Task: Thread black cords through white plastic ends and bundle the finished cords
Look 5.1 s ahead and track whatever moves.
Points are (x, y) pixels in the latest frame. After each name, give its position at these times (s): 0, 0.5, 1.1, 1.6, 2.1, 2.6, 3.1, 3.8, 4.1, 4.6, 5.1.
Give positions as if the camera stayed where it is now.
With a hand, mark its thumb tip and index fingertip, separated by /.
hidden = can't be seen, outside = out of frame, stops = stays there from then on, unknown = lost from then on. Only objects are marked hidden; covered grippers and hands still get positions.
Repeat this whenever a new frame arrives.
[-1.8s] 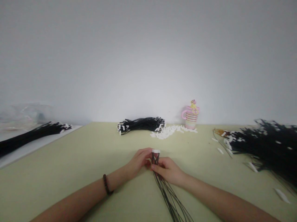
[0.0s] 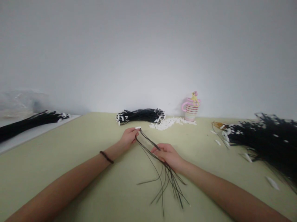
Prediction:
black cord set with white connector: (159, 159) (150, 166) (151, 170) (147, 178) (159, 181) (160, 182) (160, 183) (159, 185) stops
left hand: (140, 129)/(139, 133) (138, 130)/(138, 133) (139, 132)/(140, 134) (147, 139)/(145, 143) (155, 145)/(155, 147) (155, 146)/(154, 151) (155, 147)/(156, 151) (155, 148)/(155, 152) (156, 147)/(157, 151) (156, 144)/(154, 151) (156, 144)/(153, 153)
right hand: (153, 153)/(152, 154) (172, 212)/outside outside (157, 147)/(156, 144) (153, 153)/(153, 150) (156, 146)/(157, 151) (158, 146)/(159, 149) (157, 147)/(160, 149) (155, 151)/(157, 153) (155, 152)/(157, 157) (156, 153)/(158, 159)

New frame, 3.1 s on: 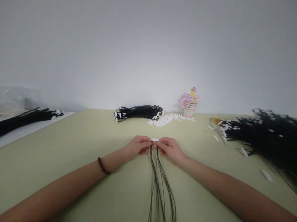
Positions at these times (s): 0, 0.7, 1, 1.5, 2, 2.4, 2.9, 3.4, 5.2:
black cord set with white connector: (159, 179) (158, 180) (158, 180) (158, 180) (158, 181) (159, 182) (158, 176) (163, 178) (154, 169)
left hand: (153, 143)/(154, 147) (153, 144)/(154, 148) (155, 143)/(155, 147) (154, 140)/(152, 148) (155, 140)/(152, 149) (154, 140)/(152, 149) (153, 138)/(152, 146) (154, 139)/(152, 147) (149, 135)/(149, 142)
right hand: (156, 142)/(158, 146) (155, 144)/(158, 145) (154, 148)/(156, 150) (153, 148)/(156, 153) (154, 150)/(157, 155) (154, 154)/(155, 152) (163, 153)/(154, 150) (156, 161)/(154, 155) unknown

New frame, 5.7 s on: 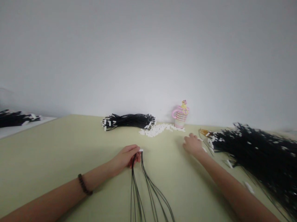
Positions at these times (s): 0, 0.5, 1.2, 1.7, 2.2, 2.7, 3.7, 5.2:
black cord set with white connector: (145, 185) (146, 191) (154, 201) (154, 201) (156, 202) (155, 202) (151, 194) (152, 200)
small white plastic connector: hidden hidden (154, 161) (154, 161) (155, 160) (153, 161) (146, 152) (150, 155)
left hand: (140, 147)/(140, 155) (142, 151)/(141, 157) (147, 160)/(146, 167) (148, 161)/(146, 169) (148, 160)/(147, 165) (147, 160)/(146, 164) (142, 152)/(143, 155) (145, 154)/(143, 160)
right hand: (184, 143)/(183, 140) (190, 146)/(190, 147) (152, 159)/(151, 157) (151, 163)/(151, 160) (152, 165)/(152, 160) (147, 170)/(147, 171) (192, 118)/(185, 117) (154, 159)/(154, 162)

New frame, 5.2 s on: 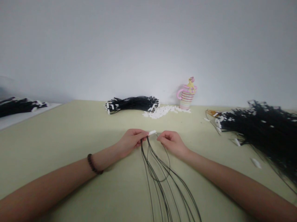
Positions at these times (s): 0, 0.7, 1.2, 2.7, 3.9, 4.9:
black cord set with white connector: (158, 173) (158, 174) (158, 174) (159, 175) (161, 178) (152, 174)
small white plastic connector: (152, 133) (152, 132) (152, 132) (152, 132) (155, 138) (151, 131)
right hand: (158, 138)/(159, 141) (156, 140)/(157, 141) (158, 136)/(160, 140) (158, 135)/(158, 140) (159, 140)/(160, 144) (160, 145)/(159, 152)

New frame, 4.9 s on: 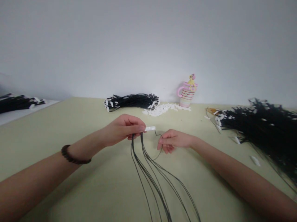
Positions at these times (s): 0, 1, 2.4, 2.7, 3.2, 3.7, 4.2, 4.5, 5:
black cord set with white connector: (151, 171) (159, 177) (159, 173) (158, 174) (159, 172) (160, 173) stops
small white plastic connector: (150, 128) (153, 140) (153, 136) (153, 135) stops
left hand: (145, 129)/(144, 133) (152, 141)/(148, 146) (151, 136)/(147, 142) (151, 135)/(148, 141) (149, 132)/(147, 139) (150, 132)/(146, 139) (150, 132)/(147, 139) (149, 132)/(147, 139) (150, 135)/(148, 141)
right hand: (160, 142)/(158, 150) (153, 146)/(156, 153) (229, 75)/(210, 85) (213, 81)/(206, 82) (156, 136)/(158, 139) (157, 139)/(160, 142) (157, 139)/(161, 142) stops

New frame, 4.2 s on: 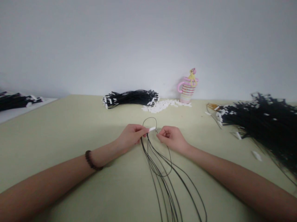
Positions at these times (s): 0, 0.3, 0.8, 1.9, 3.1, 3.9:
black cord set with white connector: (161, 169) (161, 169) (161, 171) (162, 171) (151, 166) (159, 171)
left hand: (150, 129)/(147, 136) (149, 129)/(147, 136) (151, 132)/(148, 138) (151, 132)/(150, 137) (145, 127)/(145, 130) (151, 134)/(148, 141)
right hand: (158, 136)/(161, 139) (158, 136)/(161, 139) (160, 137)/(161, 140) (160, 138)/(161, 142) (166, 134)/(158, 134) (162, 130)/(160, 127)

